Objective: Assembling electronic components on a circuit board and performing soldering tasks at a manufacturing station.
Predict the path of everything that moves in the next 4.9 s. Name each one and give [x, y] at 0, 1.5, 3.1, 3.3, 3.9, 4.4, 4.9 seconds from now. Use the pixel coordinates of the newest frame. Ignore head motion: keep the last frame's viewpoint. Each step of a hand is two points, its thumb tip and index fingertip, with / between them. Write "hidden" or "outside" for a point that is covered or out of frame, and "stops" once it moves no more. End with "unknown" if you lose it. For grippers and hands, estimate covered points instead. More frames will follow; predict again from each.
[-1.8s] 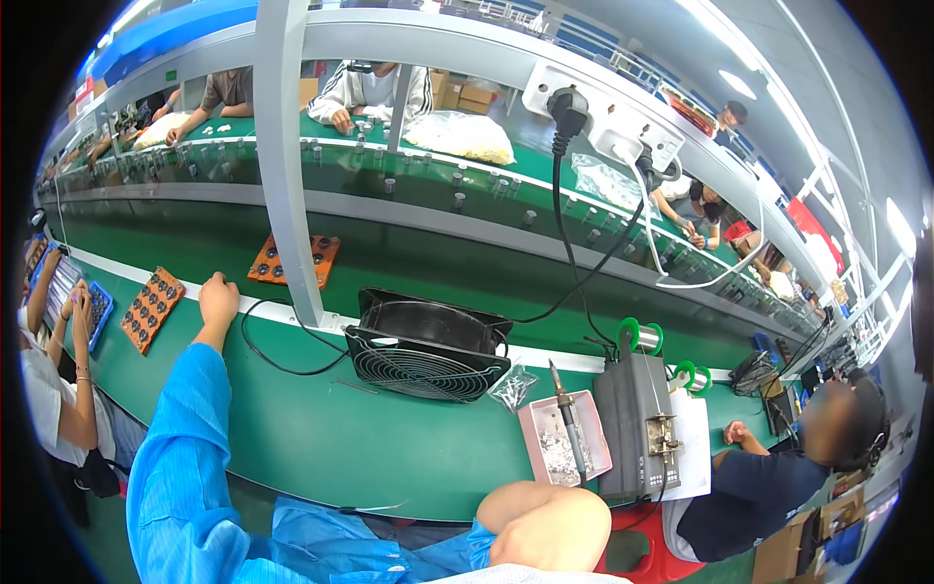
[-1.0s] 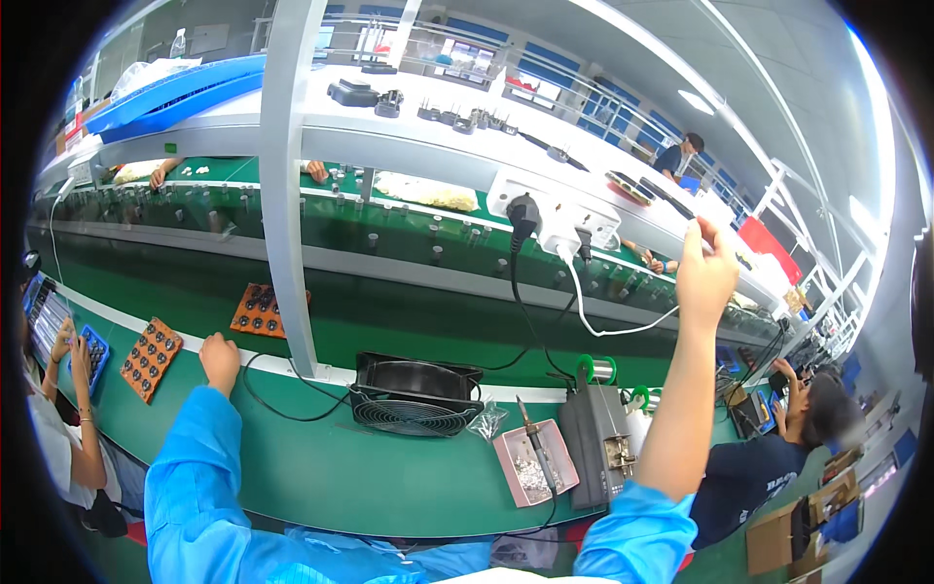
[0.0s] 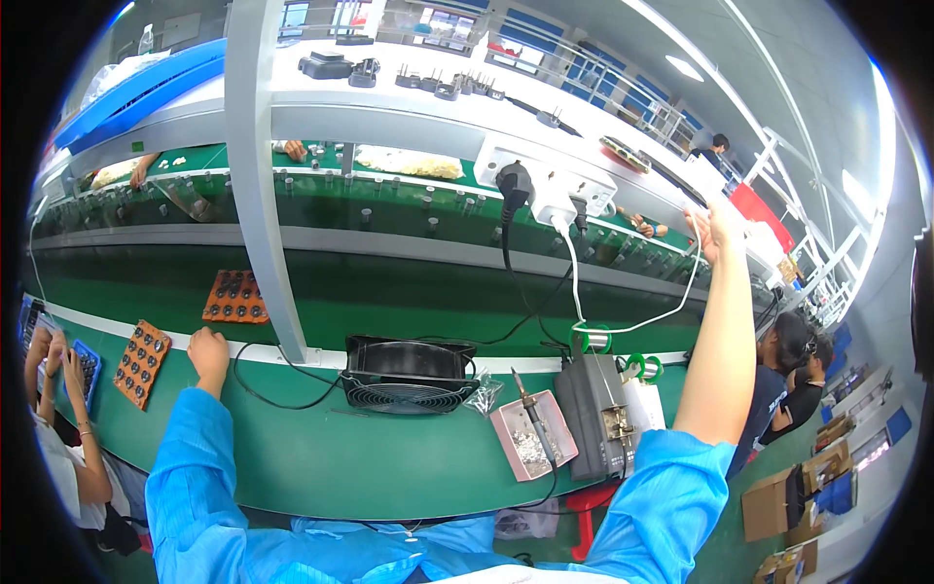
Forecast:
white charging cable: [630, 327] [619, 323] [581, 299] [582, 309] hidden hidden hidden
left hand: [214, 334]/[210, 337] [214, 339]/[211, 341] [228, 333]/[223, 333] [226, 334]/[221, 335] [227, 333]/[222, 333] [225, 338]/[222, 333] [186, 422]/[175, 422]
right hand: [707, 191]/[706, 203] [685, 184]/[697, 206] [707, 190]/[709, 195] [698, 182]/[698, 189] [715, 168]/[704, 166] [706, 162]/[707, 168] [693, 158]/[698, 168]

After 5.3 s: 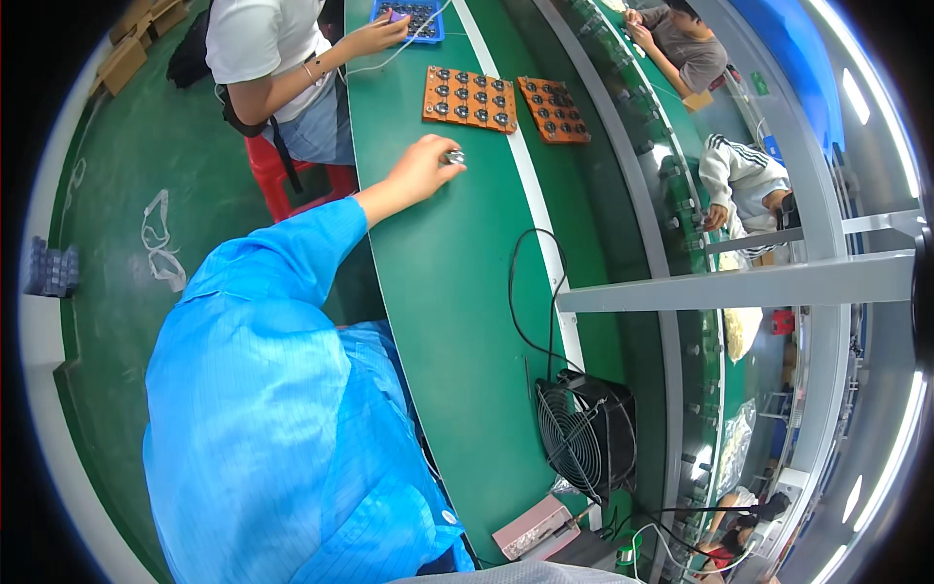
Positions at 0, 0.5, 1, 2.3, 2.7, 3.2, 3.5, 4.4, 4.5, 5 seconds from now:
white charging cable: hidden [641, 542] [624, 547] [596, 526] [603, 538] [626, 558] stops
small round black component: [455, 158] [552, 241] [554, 291] [489, 310] [492, 339] [523, 514] [564, 556] hidden hidden hidden
left hand: [457, 169]/[454, 150] [530, 256]/[566, 238] [531, 297]/[577, 287] [473, 307]/[497, 292] [475, 334]/[499, 321] [497, 494]/[528, 500] [500, 469]/[527, 473] [500, 156]/[503, 144] stops
right hand: [766, 564]/[761, 573] [771, 581]/outside [783, 544]/[783, 550] [753, 580]/[760, 580] outside [498, 509]/[553, 495] [549, 552]/[565, 552] outside outside outside

